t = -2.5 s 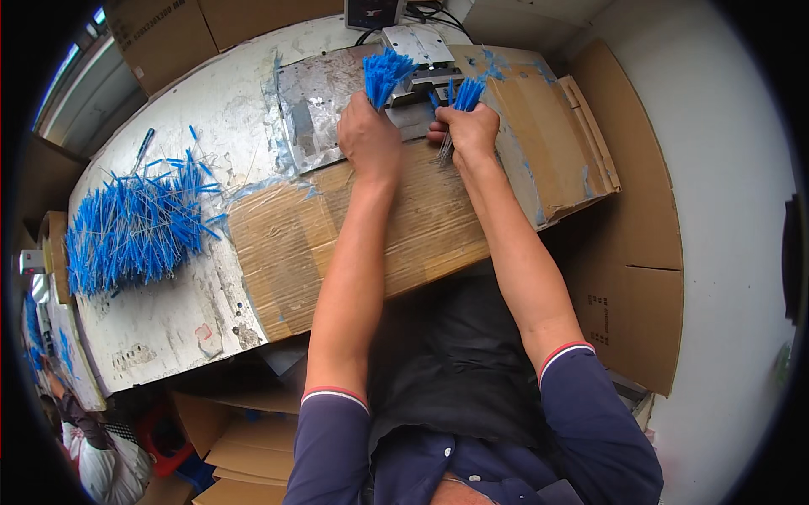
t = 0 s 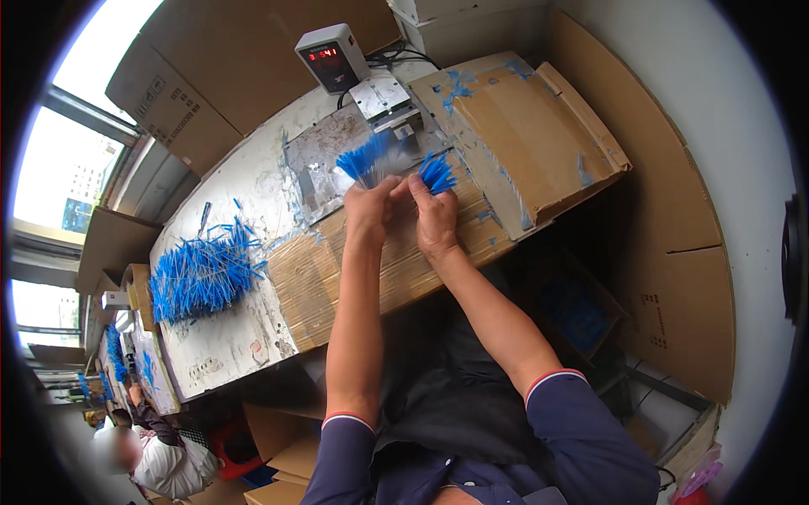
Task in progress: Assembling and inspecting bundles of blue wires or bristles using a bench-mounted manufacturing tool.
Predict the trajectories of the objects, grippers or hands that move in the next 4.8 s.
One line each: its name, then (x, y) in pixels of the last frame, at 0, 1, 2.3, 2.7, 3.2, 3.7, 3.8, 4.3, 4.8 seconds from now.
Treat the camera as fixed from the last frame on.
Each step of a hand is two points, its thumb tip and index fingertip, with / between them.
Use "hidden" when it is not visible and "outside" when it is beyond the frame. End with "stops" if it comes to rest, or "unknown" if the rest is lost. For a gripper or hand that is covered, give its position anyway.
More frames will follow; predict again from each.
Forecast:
large bundle of blue-tipped wires: (367, 164) (375, 192) (382, 212) (338, 205) (347, 163) (362, 153) (366, 151) (331, 158) (332, 154)
small bundle of blue-tipped wires: (437, 181) (435, 162) (439, 173) (432, 181) (403, 176) (439, 163) (429, 169) (429, 151) (428, 140)
left hand: (391, 177)/(388, 181) (395, 205)/(396, 204) (405, 224)/(408, 220) (365, 208)/(368, 205) (380, 173)/(377, 176) (393, 161)/(388, 164) (395, 161)/(389, 163) (355, 161)/(353, 163) (348, 160)/(350, 162)
right hand: (416, 174)/(406, 188) (410, 172)/(415, 173) (418, 181)/(419, 183) (414, 187)/(410, 182) (391, 187)/(392, 190) (414, 168)/(415, 168) (410, 173)/(412, 172) (410, 164)/(415, 162) (409, 155)/(413, 154)

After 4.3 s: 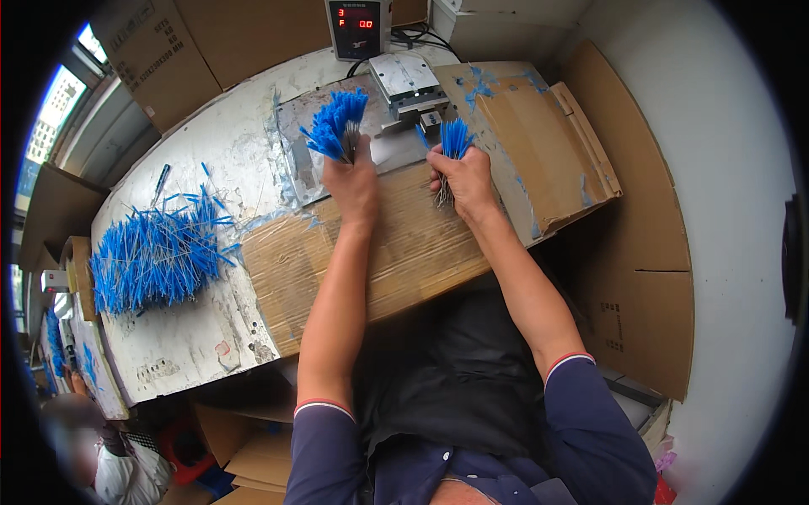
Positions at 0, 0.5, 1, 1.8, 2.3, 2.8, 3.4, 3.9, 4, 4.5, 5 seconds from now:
large bundle of blue-tipped wires: (339, 130) (342, 126) (341, 126) (394, 118) (406, 122) (377, 113) (400, 119) (408, 124) (408, 122) (385, 113) (389, 113)
small bundle of blue-tipped wires: (454, 145) (451, 134) (451, 134) (452, 139) (457, 143) (449, 127) (449, 134) (454, 141) (453, 140) (447, 125) (447, 123)
left hand: (367, 139)/(363, 140) (360, 136)/(360, 138) (359, 135)/(359, 136) (388, 134)/(380, 127) (389, 143)/(389, 137) (374, 137)/(369, 135) (389, 137)/(382, 136) (389, 143)/(388, 136) (389, 146)/(389, 136) (381, 137)/(375, 135) (384, 133)/(376, 132)
right hand: (430, 155)/(435, 153) (426, 145)/(431, 144) (428, 142)/(432, 143) (434, 137)/(435, 138) (431, 149)/(439, 143) (423, 136)/(432, 133) (431, 135)/(432, 131) (429, 144)/(438, 142) (426, 144)/(436, 143) (420, 134)/(428, 133) (421, 130)/(431, 127)

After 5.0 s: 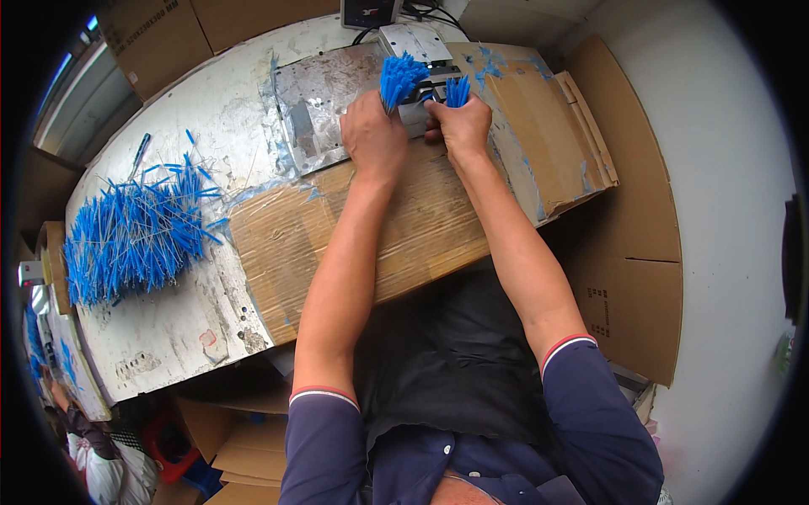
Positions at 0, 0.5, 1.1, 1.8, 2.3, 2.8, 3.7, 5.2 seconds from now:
large bundle of blue-tipped wires: (399, 82) (412, 88) (401, 83) (390, 80) (410, 85) (418, 92) (391, 78) (390, 81)
small bundle of blue-tipped wires: (456, 97) (462, 107) (450, 135) (454, 101) (469, 106) (469, 115) (458, 100) (464, 107)
right hand: (430, 103)/(439, 101) (443, 112)/(443, 110) (439, 143)/(454, 143) (438, 111)/(443, 114) (456, 112)/(451, 106) (451, 113)/(456, 114) (432, 106)/(445, 105) (436, 111)/(445, 107)

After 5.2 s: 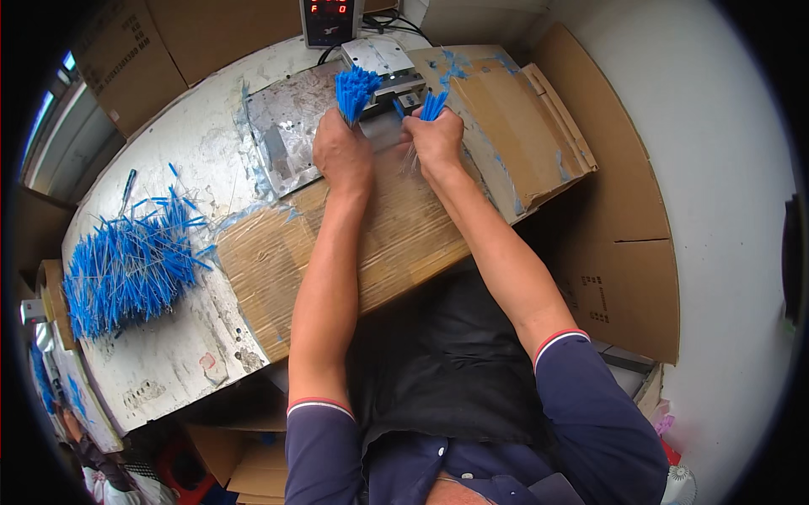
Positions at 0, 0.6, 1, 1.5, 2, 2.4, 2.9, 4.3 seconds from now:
large bundle of blue-tipped wires: (355, 96) (375, 96) (376, 99) (381, 102) (359, 94) (370, 95) (381, 101) (377, 99)
right hand: (403, 120)/(412, 115) (414, 105)/(413, 107) (406, 122)/(407, 124) (408, 128)/(412, 127) (401, 114)/(405, 118) (401, 113)/(404, 114) (409, 132)/(420, 127) (418, 102)/(414, 104)

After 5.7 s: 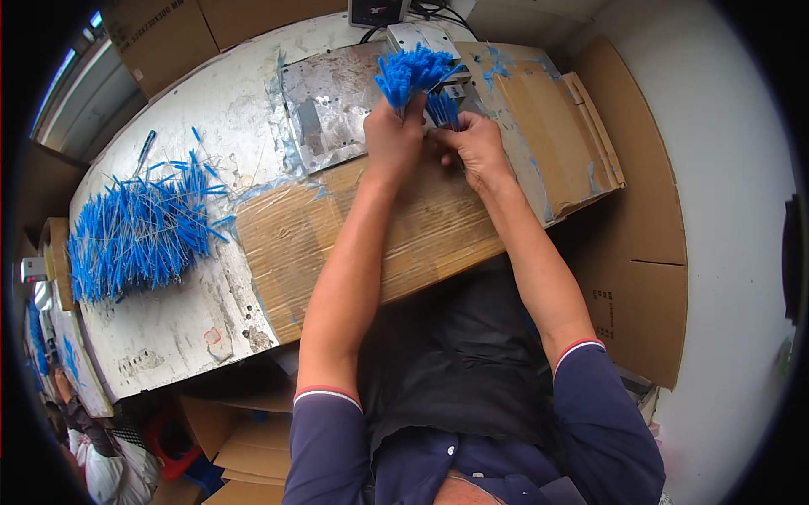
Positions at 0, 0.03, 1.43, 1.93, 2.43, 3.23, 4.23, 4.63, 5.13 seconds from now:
large bundle of blue-tipped wires: (410, 77) (412, 77) (399, 75) (409, 78) (423, 84) (406, 80) (415, 83) (423, 88) (398, 77)
small bundle of blue-tipped wires: (444, 115) (444, 115) (471, 104) (470, 101) (470, 118) (468, 102) (483, 104) (477, 113) (466, 104)
left hand: (417, 96)/(412, 91) (420, 97)/(416, 92) (406, 100)/(398, 89) (397, 105)/(395, 96) (405, 107)/(402, 102) (396, 104)/(391, 98) (402, 104)/(397, 104) (402, 111)/(399, 102) (392, 108)/(387, 93)
right hand: (432, 129)/(442, 127) (428, 131)/(439, 129) (447, 109)/(458, 106) (444, 107)/(458, 104) (450, 115)/(455, 111) (446, 104)/(454, 103) (467, 92)/(470, 92) (457, 114)/(462, 116) (447, 111)/(449, 110)

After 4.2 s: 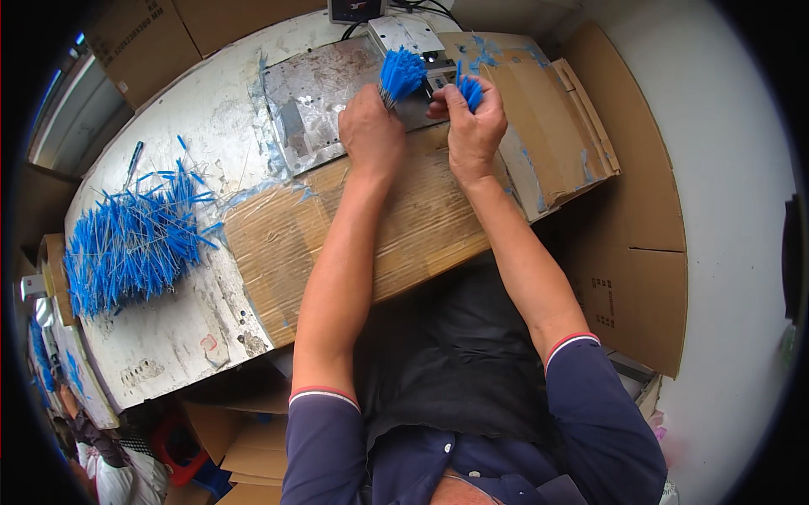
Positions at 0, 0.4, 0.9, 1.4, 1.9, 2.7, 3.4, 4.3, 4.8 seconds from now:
large bundle of blue-tipped wires: (399, 77) (407, 81) (381, 72) (398, 74) (406, 80) (387, 75) (401, 77) (386, 74) (383, 73)
small bundle of blue-tipped wires: (469, 95) (464, 105) (453, 95) (461, 94) (460, 108) (455, 96) (454, 101) (450, 92) (451, 90)
right hand: (452, 83)/(455, 83) (444, 107)/(448, 108) (433, 104)/(436, 103) (439, 94)/(439, 97) (435, 111)/(440, 107) (429, 103)/(440, 101) (442, 104)/(439, 100) (431, 101)/(435, 99) (429, 98)/(435, 96)

